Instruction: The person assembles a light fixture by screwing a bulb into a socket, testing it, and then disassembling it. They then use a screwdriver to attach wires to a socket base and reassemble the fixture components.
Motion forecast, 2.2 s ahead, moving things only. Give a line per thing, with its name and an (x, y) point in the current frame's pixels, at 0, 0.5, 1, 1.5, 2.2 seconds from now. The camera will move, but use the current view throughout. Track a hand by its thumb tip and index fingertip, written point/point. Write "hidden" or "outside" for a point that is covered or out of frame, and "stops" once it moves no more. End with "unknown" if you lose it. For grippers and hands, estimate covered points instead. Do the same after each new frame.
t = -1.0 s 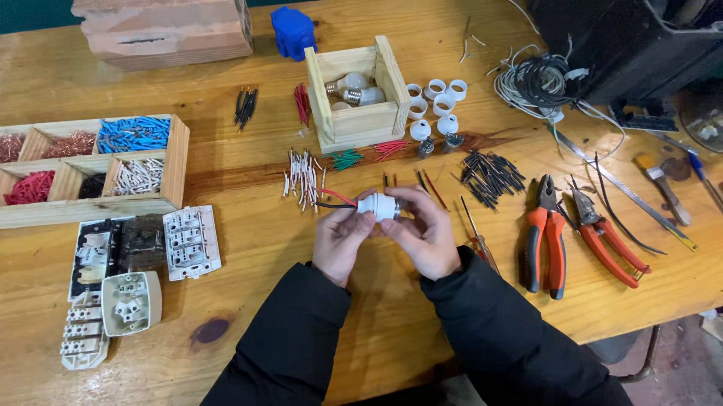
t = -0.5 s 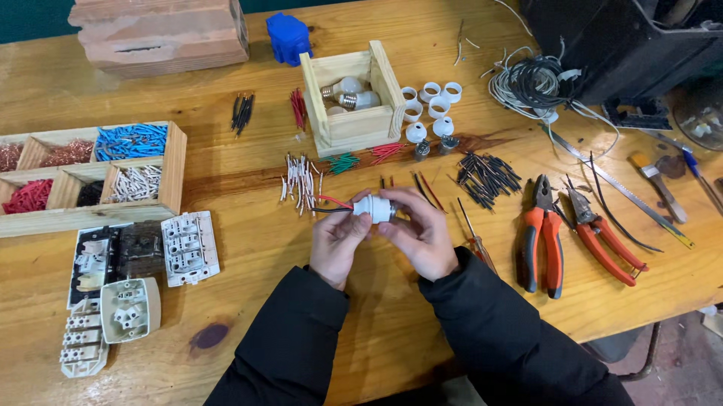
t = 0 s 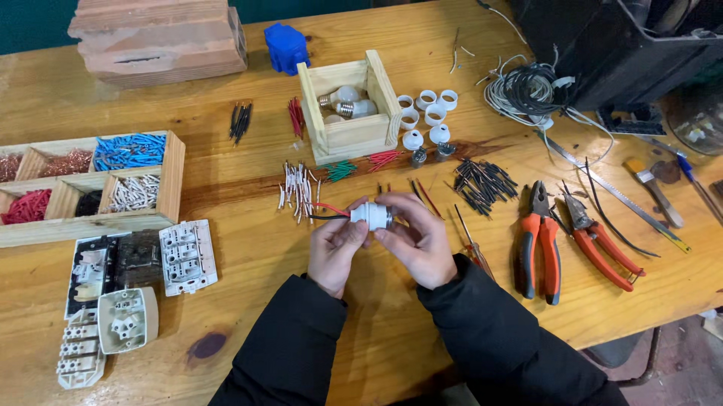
white plastic socket collar: (377, 215) (379, 214) (375, 218) (378, 211) (422, 199)
left hand: (366, 219)/(362, 199) (366, 219)/(364, 201) (357, 215)/(364, 225) (359, 214)/(361, 202) (358, 213)/(367, 214)
right hand: (376, 233)/(380, 199) (377, 233)/(383, 195) (375, 232)/(374, 207) (380, 227)/(381, 197) (426, 210)/(426, 184)

